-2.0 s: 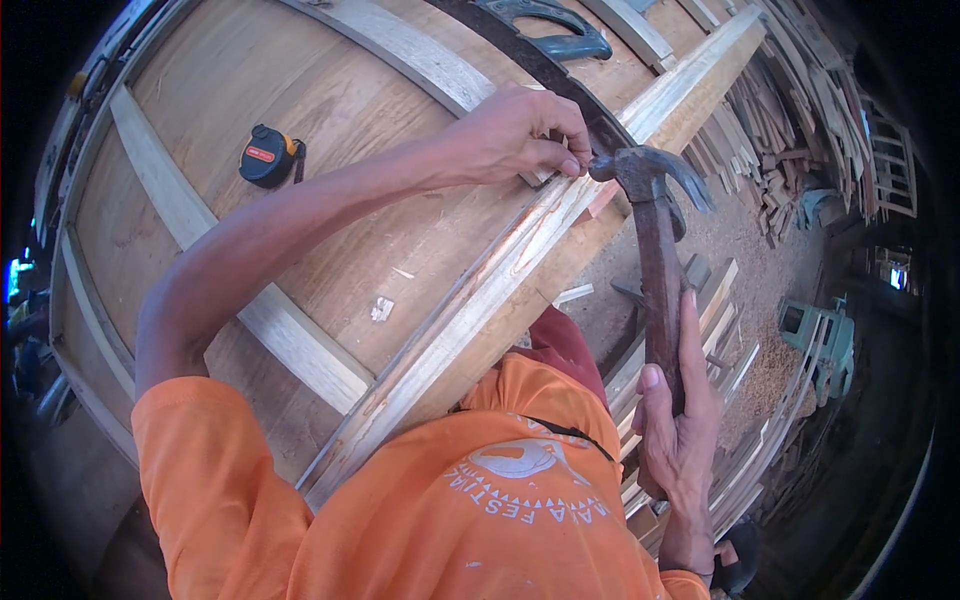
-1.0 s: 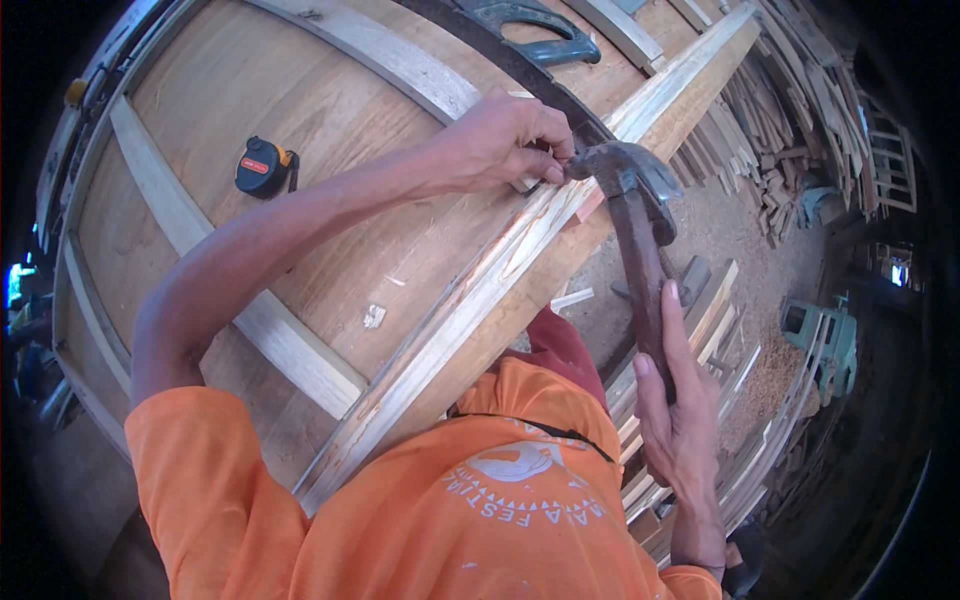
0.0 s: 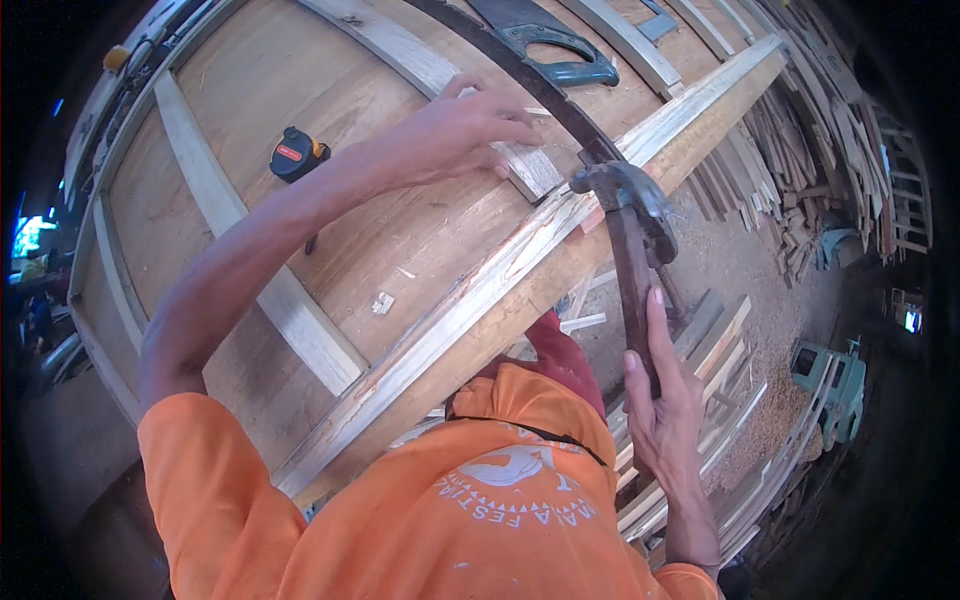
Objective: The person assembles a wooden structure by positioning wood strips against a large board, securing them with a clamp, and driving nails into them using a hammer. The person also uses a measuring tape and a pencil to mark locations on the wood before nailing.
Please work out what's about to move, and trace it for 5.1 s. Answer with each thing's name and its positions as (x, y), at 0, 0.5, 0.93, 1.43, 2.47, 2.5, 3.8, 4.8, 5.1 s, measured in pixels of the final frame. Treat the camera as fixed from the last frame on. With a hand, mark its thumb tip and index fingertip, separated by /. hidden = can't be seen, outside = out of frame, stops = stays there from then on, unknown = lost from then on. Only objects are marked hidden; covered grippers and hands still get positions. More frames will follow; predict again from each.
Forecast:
claw hammer with wooden handle: (630, 255) (626, 256) (623, 238) (657, 253) (604, 240) (617, 236) (649, 242) (365, 80) (312, 108)
left hand: (508, 168)/(543, 139) (500, 165)/(531, 139) (495, 165)/(525, 138) (498, 165)/(533, 141) (499, 159)/(535, 135) (498, 159)/(534, 135) (493, 254)/(488, 246) (253, 218)/(263, 205) (137, 360)/(120, 345)
right hand: (634, 361)/(660, 290) (638, 360)/(657, 294) (626, 343)/(652, 281) (646, 351)/(679, 300) (624, 339)/(633, 284) (629, 339)/(641, 284) (653, 346)/(665, 286) (364, 98)/(371, 81) (312, 122)/(318, 93)

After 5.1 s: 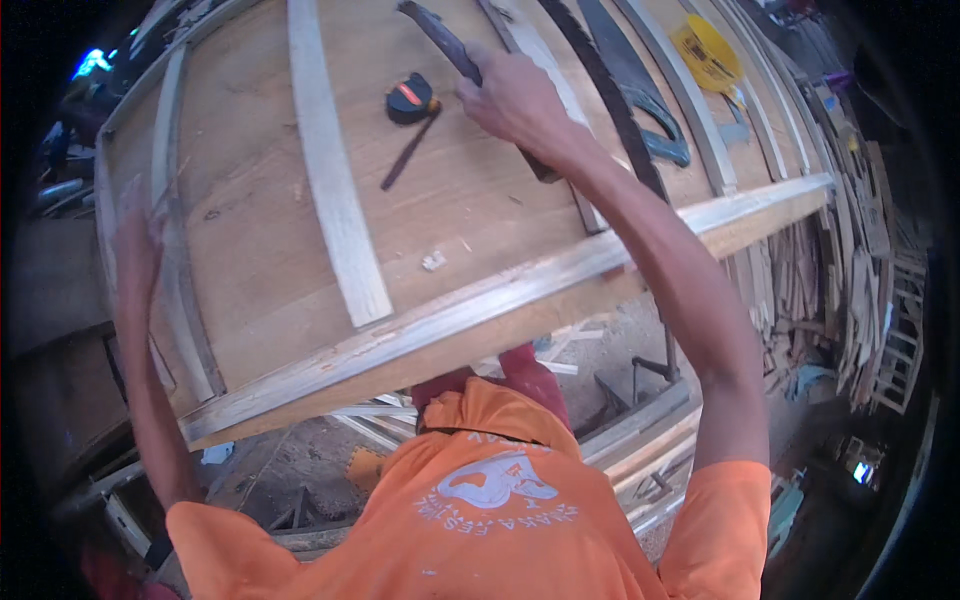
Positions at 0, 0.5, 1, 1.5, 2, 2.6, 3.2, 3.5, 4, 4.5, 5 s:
claw hammer with wooden handle: (468, 67) (441, 26) (487, 70) stops
black and yellow tape measure: (410, 99) (421, 96) (593, 260) (554, 413) (577, 425) (615, 419) (617, 289) (551, 80) (572, 109) (637, 405) (637, 396)
left hand: (166, 198)/(157, 175) (423, 118)/(417, 67) (574, 291)/(598, 208) (559, 381)/(562, 367) (600, 394)/(602, 383) (535, 236)/(526, 250) outside outside outside (496, 8)/(496, 13) (491, 9)/(488, 13)
right hand: (466, 79)/(478, 59) (442, 63)/(461, 20) (575, 277)/(570, 216) (521, 432)/(562, 373) (630, 427)/(575, 366) (585, 418)/(606, 378) (609, 251)/(606, 270) (541, 42)/(551, 75) (569, 81)/(581, 112) (636, 388)/(644, 383) (638, 378)/(646, 375)

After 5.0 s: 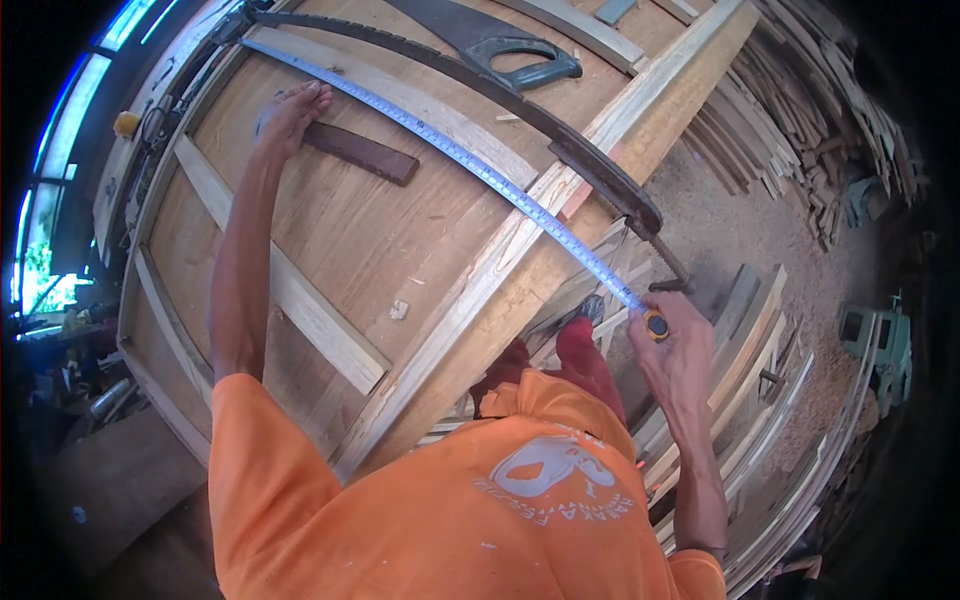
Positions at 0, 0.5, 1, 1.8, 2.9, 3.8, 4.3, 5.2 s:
black and yellow tape measure: (655, 325) (664, 318) (663, 320) (678, 316) (239, 21) (306, 51) outside hidden
left hand: (313, 80)/(318, 82) (315, 79)/(320, 81) (322, 76)/(328, 82) (383, 64)/(385, 58) (353, 384)/(332, 361) (353, 363)/(302, 347) (416, 482)/(380, 480) (482, 486)/(444, 491)
right hand: (640, 309)/(648, 301) (648, 300)/(655, 294) (646, 301)/(654, 296) (649, 288)/(667, 238) (183, 21)/(201, 18) (322, 26)/(305, 21) outside (616, 15)/(620, 9)

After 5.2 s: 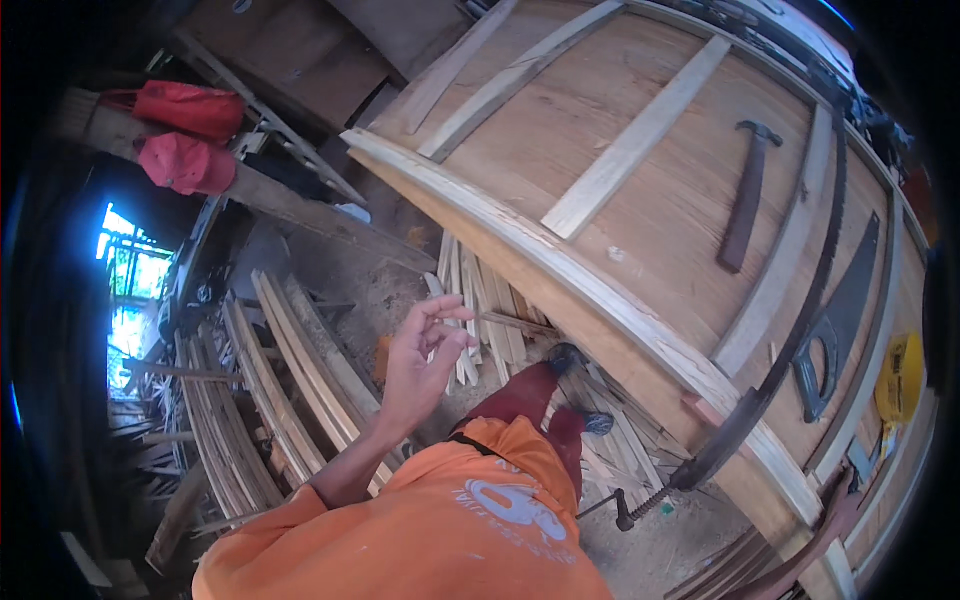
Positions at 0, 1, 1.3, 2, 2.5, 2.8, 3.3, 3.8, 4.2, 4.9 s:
claw hammer with wooden handle: (749, 192) (749, 192) (749, 192) (749, 192) (749, 192) (749, 192) (749, 192) (755, 197) (695, 136) (415, 216)
left hand: (460, 329)/(456, 293) (398, 65)/(402, 67) (374, 122)/(354, 135) (397, 151)/(361, 149) (394, 134)/(373, 136) (420, 115)/(387, 98) (451, 118)/(447, 102) (417, 96)/(415, 75) (406, 95)/(378, 81) (385, 129)/(352, 118)
right hand: (852, 471)/(857, 476) (715, 390)/(727, 385) (667, 303)/(691, 316) (695, 333)/(713, 347) (709, 473)/(742, 504) (748, 502)/(772, 518) (856, 495)/(860, 499) (741, 200)/(760, 210) (700, 189)/(726, 171) (444, 266)/(434, 217)

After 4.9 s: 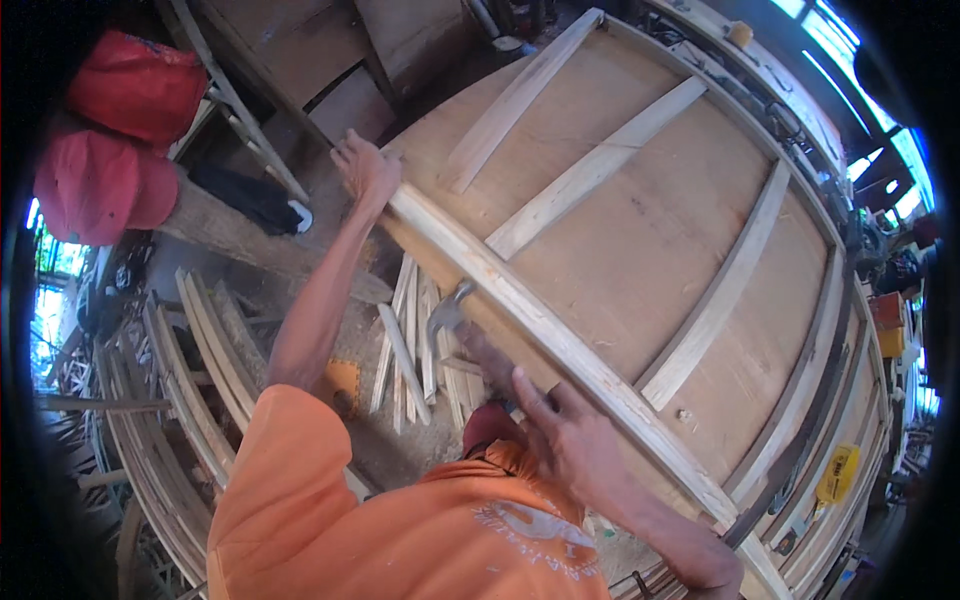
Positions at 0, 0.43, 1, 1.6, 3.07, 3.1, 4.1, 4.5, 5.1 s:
claw hammer with wooden handle: (492, 357) (495, 363) (488, 388) (479, 359) outside outside outside (726, 596) outside
left hand: (391, 153)/(348, 127) (390, 152)/(348, 127) (487, 100)/(448, 63) (593, 186)/(592, 124) (752, 310)/(776, 261) (772, 356)/(804, 312) (793, 507)/(809, 470) (787, 511)/(809, 467) (781, 516)/(807, 473)
right hand: (529, 428)/(522, 366) (528, 435)/(523, 376) (533, 459)/(524, 404) (513, 431)/(500, 375) outside outside outside outside/(742, 592) outside

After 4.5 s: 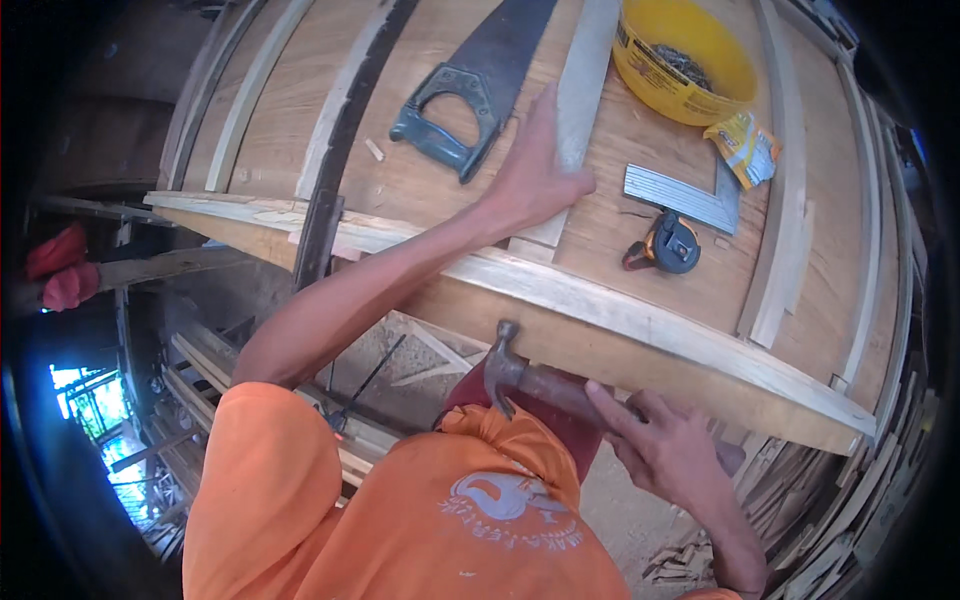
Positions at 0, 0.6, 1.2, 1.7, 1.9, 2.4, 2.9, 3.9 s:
claw hammer with wooden handle: (573, 396) (579, 426) (581, 426) (583, 397) (592, 381) (577, 377) (546, 447) (586, 406)
left hand: (593, 175)/(554, 82) (571, 187)/(548, 88) (573, 189)/(550, 91) (588, 184)/(548, 89) (588, 171)/(552, 79) (597, 155)/(568, 72) (603, 165)/(564, 82) (585, 168)/(557, 80)
right hand: (622, 440)/(606, 384) (634, 462)/(596, 419) (632, 454)/(618, 409) (605, 431)/(624, 397) (602, 416)/(630, 390) (581, 417)/(623, 397) (560, 455)/(601, 427) (591, 439)/(634, 415)

